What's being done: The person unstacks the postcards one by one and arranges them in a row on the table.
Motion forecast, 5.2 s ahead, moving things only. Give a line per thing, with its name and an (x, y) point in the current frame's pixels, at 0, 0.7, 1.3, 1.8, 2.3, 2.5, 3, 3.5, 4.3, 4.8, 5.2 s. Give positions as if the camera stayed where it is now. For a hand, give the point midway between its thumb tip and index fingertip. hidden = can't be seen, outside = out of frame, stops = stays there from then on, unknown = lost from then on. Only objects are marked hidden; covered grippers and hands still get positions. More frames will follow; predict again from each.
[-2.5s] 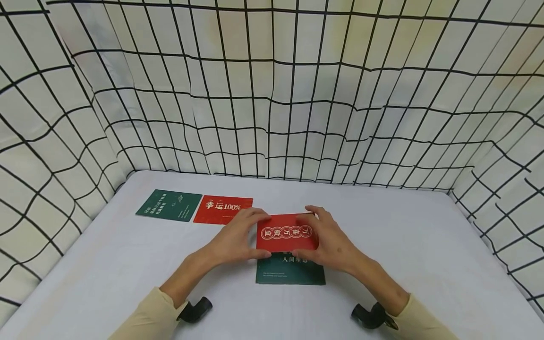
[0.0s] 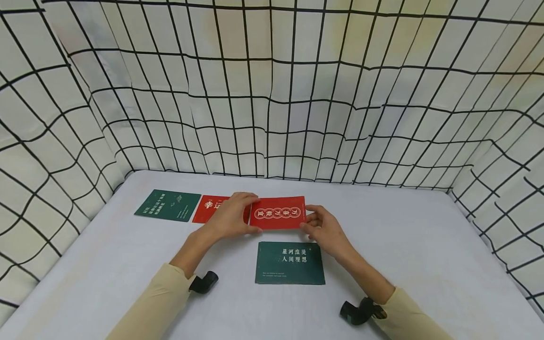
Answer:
left hand: (250, 214) (250, 212) (251, 212) (250, 211) (251, 211) (250, 208) (257, 211) (264, 222) (266, 241) (267, 250) (268, 257)
right hand: (292, 215) (289, 218) (289, 219) (289, 220) (292, 218) (294, 218) (295, 219) (293, 222) (294, 234) (289, 249) (286, 259)

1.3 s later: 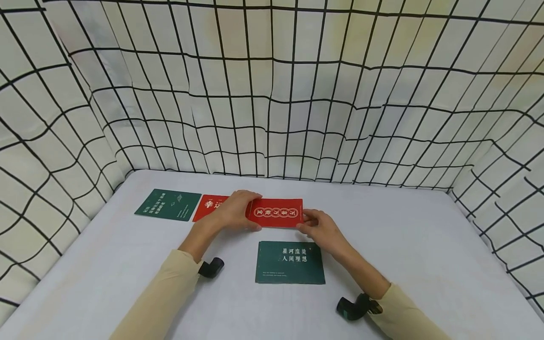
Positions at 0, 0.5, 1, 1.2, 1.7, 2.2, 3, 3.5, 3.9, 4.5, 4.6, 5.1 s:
left hand: (251, 211) (251, 211) (251, 211) (250, 208) (258, 210) (264, 222) (267, 240) (267, 249) (268, 257) (269, 262) stops
right hand: (289, 219) (290, 219) (292, 218) (294, 217) (296, 218) (294, 222) (294, 234) (289, 249) (286, 258) (287, 264) stops

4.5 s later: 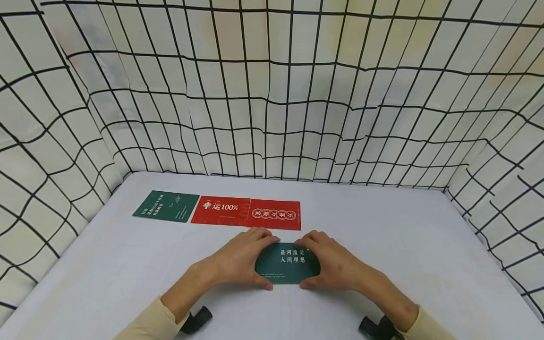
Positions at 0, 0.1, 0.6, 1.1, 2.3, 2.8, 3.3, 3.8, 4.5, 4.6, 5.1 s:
green postcard with two horizontal text lines: (288, 263) (289, 263) (288, 262) (289, 254) (293, 242) (297, 230) (301, 225) (303, 221) (312, 217) (312, 217) (317, 216)
left hand: (267, 262) (267, 262) (267, 262) (268, 254) (270, 243) (273, 233) (275, 228) (278, 225) (279, 221) (280, 221) (284, 219)
right hand: (285, 264) (285, 264) (285, 263) (287, 256) (292, 245) (302, 229) (310, 221) (316, 216) (325, 213) (326, 213) (330, 213)

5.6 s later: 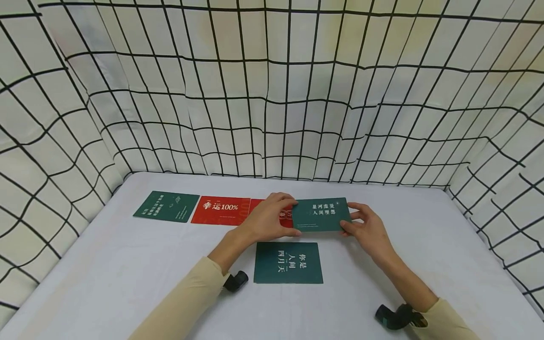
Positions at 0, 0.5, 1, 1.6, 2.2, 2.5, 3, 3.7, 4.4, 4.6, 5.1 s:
left hand: (288, 218) (293, 217) (296, 215) (296, 213) (295, 213) (295, 213) (296, 214) (289, 201) (280, 225) (279, 233) (274, 245)
right hand: (333, 213) (338, 213) (342, 214) (342, 215) (340, 218) (340, 218) (340, 218) (335, 215) (320, 221) (315, 225) (307, 234)

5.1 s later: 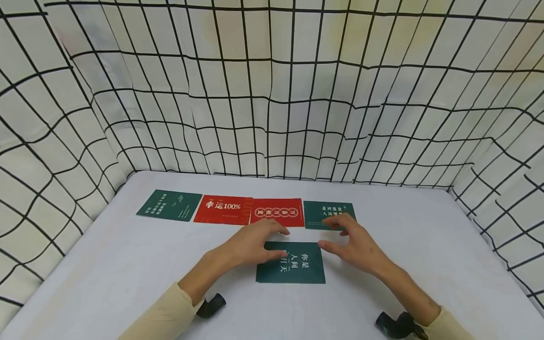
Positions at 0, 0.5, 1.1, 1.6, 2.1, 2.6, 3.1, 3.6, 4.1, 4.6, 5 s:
teal postcard with three sideways text lines: (291, 262) (291, 262) (291, 262) (290, 262) (291, 263) (291, 263) (295, 253) (301, 245) (309, 231) (314, 226) (317, 222)
left hand: (276, 245) (272, 251) (270, 259) (269, 264) (269, 263) (269, 262) (269, 254) (271, 245) (279, 234) (283, 229) (286, 226)
right hand: (310, 233) (302, 240) (297, 251) (294, 264) (293, 265) (293, 264) (299, 255) (304, 248) (317, 230) (333, 218) (336, 218)

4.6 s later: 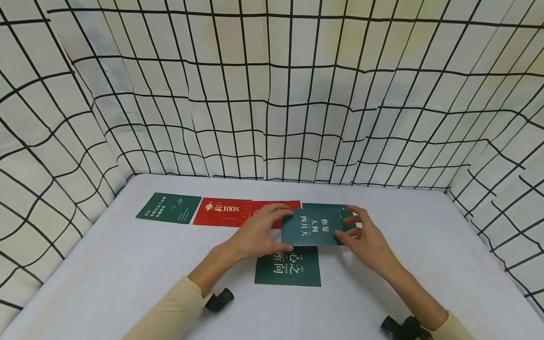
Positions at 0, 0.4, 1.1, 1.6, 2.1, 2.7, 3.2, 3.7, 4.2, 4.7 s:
teal postcard with three sideways text lines: (313, 228) (316, 223) (325, 218) (332, 216) (337, 215) (344, 215) (347, 216) (352, 216) (356, 216) (359, 218)
left hand: (282, 231) (285, 228) (295, 222) (298, 221) (303, 219) (308, 219) (312, 219) (317, 219) (321, 219) (325, 219)
right hand: (331, 220) (335, 220) (344, 216) (349, 215) (355, 215) (360, 215) (364, 215) (369, 216) (372, 218) (376, 219)

